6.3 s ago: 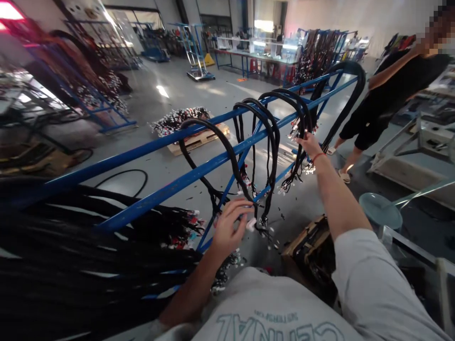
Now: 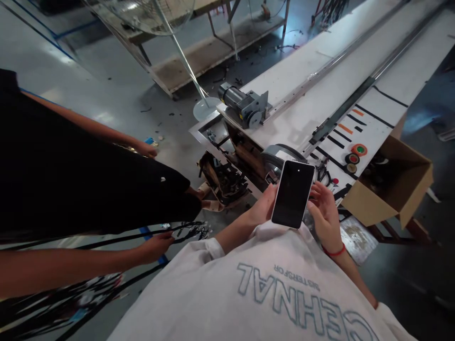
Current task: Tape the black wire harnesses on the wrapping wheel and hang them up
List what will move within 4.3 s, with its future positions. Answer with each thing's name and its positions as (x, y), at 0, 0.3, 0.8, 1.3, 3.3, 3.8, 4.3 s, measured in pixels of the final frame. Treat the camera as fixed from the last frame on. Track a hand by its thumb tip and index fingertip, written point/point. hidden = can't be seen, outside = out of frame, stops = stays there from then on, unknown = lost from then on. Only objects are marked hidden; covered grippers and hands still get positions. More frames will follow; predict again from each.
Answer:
white-edged smartphone: (293, 194) (301, 197) (315, 201) (316, 203) (289, 187) hidden hidden
left hand: (279, 180)/(297, 182) (292, 212)/(299, 191) (301, 219)/(311, 190) (307, 226)/(314, 194) (271, 191)/(286, 194) unknown
right hand: (310, 202)/(314, 183) (312, 210)/(323, 175) (318, 211)/(341, 178) (312, 207)/(338, 180) (324, 192)/(334, 185) stops

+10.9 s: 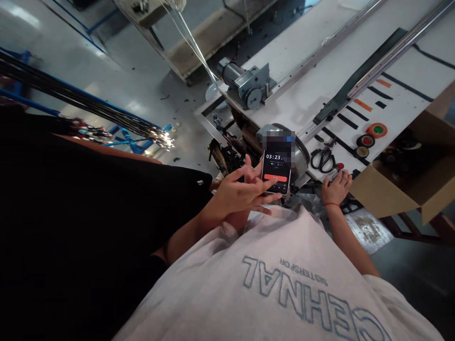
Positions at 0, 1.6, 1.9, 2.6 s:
white-edged smartphone: hidden (277, 163) (235, 137) (140, 78)

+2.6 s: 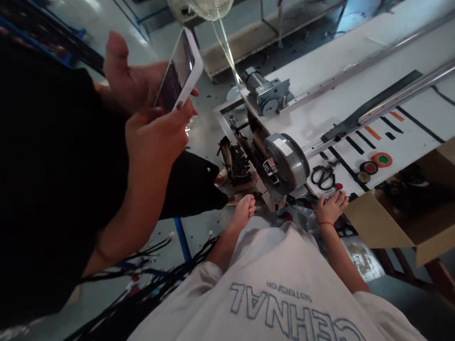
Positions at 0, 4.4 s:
left hand: (255, 194)/(252, 198) (281, 217)/(271, 230)
right hand: (322, 197)/(337, 191) (324, 282)/(299, 226)

